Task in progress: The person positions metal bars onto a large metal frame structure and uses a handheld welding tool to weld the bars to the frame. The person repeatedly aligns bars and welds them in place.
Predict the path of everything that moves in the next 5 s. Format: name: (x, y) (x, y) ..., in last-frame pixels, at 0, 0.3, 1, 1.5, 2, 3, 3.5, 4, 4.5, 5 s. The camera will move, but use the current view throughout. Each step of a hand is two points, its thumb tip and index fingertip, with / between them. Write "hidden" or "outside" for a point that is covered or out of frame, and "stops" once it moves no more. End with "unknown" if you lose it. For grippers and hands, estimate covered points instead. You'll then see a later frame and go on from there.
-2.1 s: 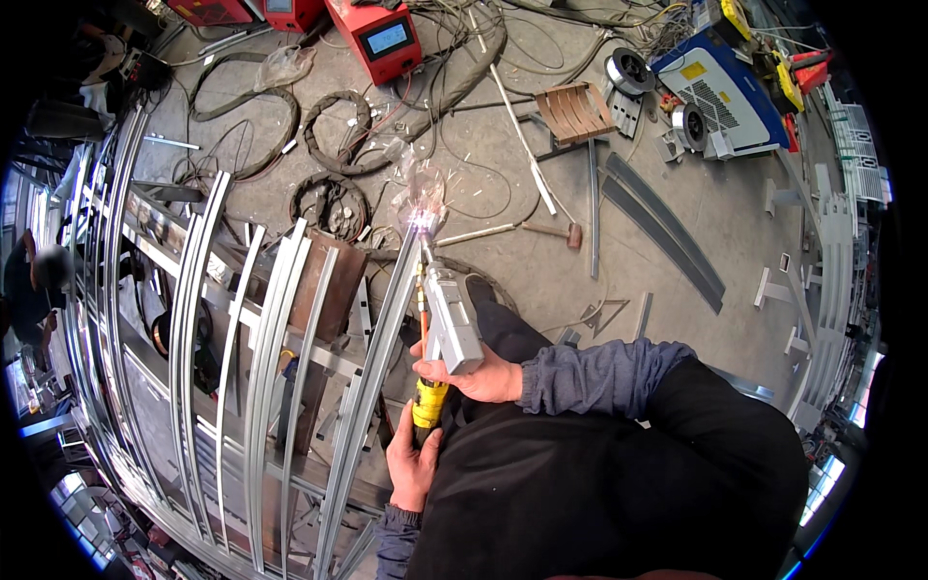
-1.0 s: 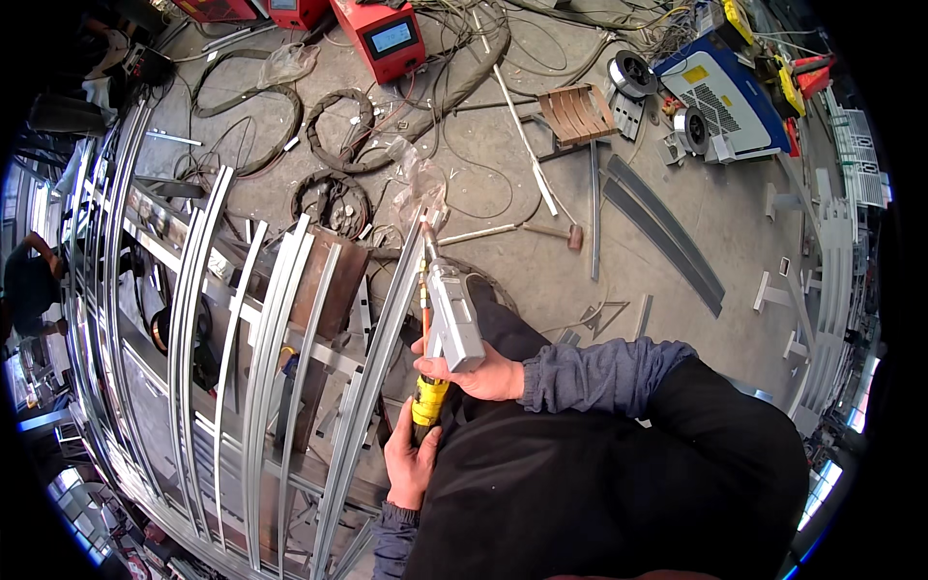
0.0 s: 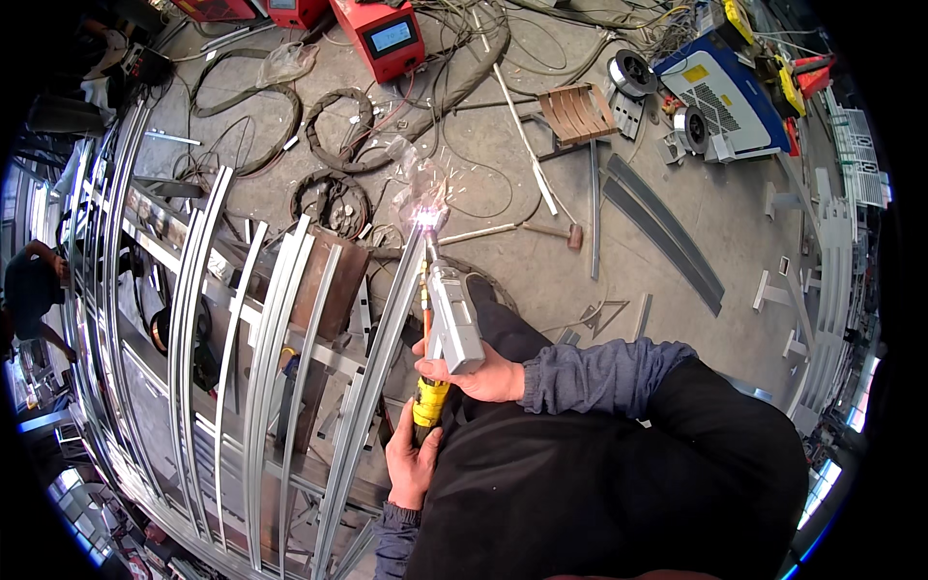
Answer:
handheld welding gun with yellow grip: (450, 325) (449, 325) (450, 325) (449, 324) (448, 325) (471, 321) (594, 201) (531, 275) (526, 268) (524, 268)
left hand: (439, 429)/(411, 399) (439, 429)/(411, 398) (439, 428)/(411, 398) (438, 427)/(411, 398) (438, 428)/(411, 397) (452, 426)/(423, 392) (586, 375)/(554, 292) (542, 297)/(511, 276) (546, 292)/(508, 260) (547, 293)/(502, 260)
right hand: (423, 372)/(420, 330) (424, 372)/(419, 330) (423, 372)/(420, 339) (422, 372)/(419, 327) (422, 373)/(420, 323) (444, 373)/(435, 315) (633, 280)/(550, 221) (553, 303)/(539, 299) (546, 294)/(527, 283) (545, 297)/(524, 280)

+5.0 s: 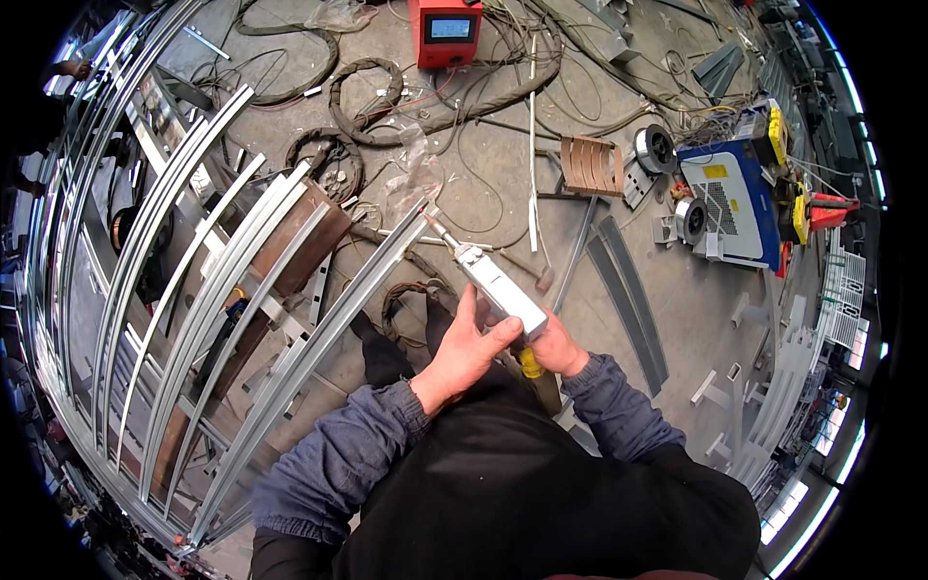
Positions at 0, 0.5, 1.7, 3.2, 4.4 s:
handheld welding gun with yellow grip: (500, 290) (500, 291) (498, 292) (551, 283) (238, 565)
wide grooved metal bar assembly: (307, 355) (307, 355) (307, 355) (307, 355) (247, 437)
left hand: (518, 321)/(481, 276) (517, 323)/(477, 276) (517, 321)/(474, 280) (536, 373)/(481, 277) (269, 532)/(260, 527)
right hand: (511, 325)/(496, 302) (512, 324)/(496, 303) (513, 326)/(496, 300) (564, 323)/(534, 273) (259, 460)/(239, 446)

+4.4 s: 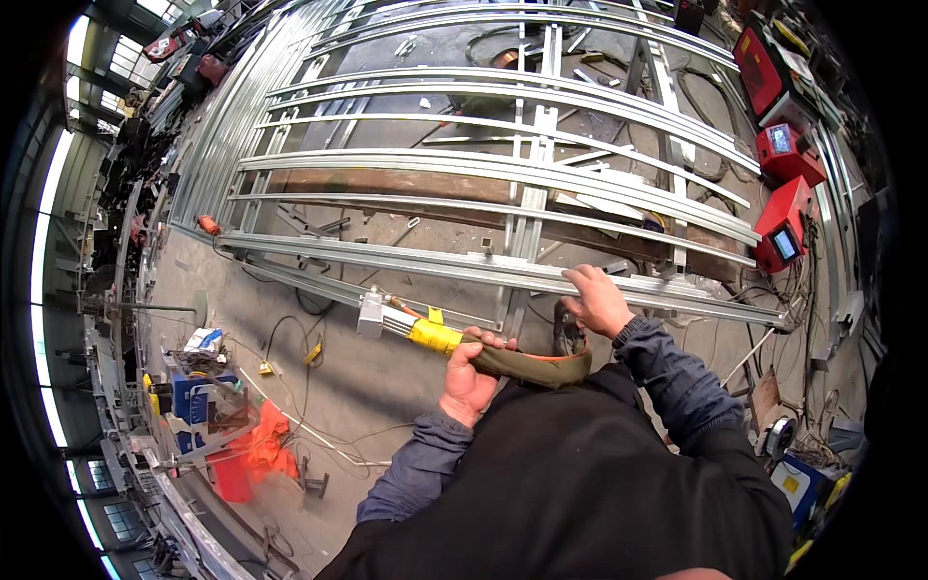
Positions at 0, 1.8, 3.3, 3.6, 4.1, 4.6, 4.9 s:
handheld welding gun with yellow grip: (397, 320) hidden hidden (475, 269) stops
wide grooved metal bar assembly: (515, 274) (389, 258) (398, 168) (411, 70) (444, 43) stops
left hand: (480, 347)/(477, 333) (463, 302)/(477, 301) (256, 193)/(248, 170) (280, 262)/(266, 244) (280, 368)/(266, 354) (301, 351)/(288, 339) (310, 342)/(301, 334)
right hand: (565, 301)/(566, 274) (430, 277)/(429, 246) (416, 180)/(403, 152) (446, 77)/(436, 64) (461, 44)/(457, 37) (412, 125)/(408, 110) (431, 129)/(425, 111)

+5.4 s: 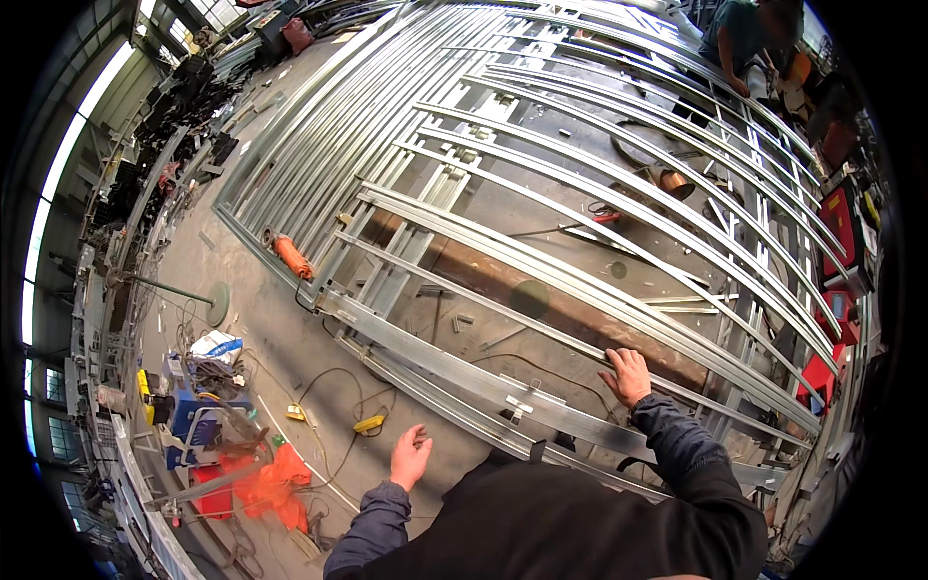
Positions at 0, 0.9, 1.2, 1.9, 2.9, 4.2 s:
thin metal bar: (544, 331) (525, 387) (533, 409) (531, 410) (609, 439) (551, 417)
left hand: (429, 441)/(422, 426) (489, 369)/(486, 355) (502, 396)/(499, 382) (480, 393)/(481, 379) (446, 382)/(456, 362) (450, 391)/(466, 366)
right hand: (602, 374)/(607, 352) (670, 440)/(675, 435) (672, 447)/(678, 444) (652, 455)/(657, 452) (615, 457)/(623, 455) (671, 395)/(676, 391)

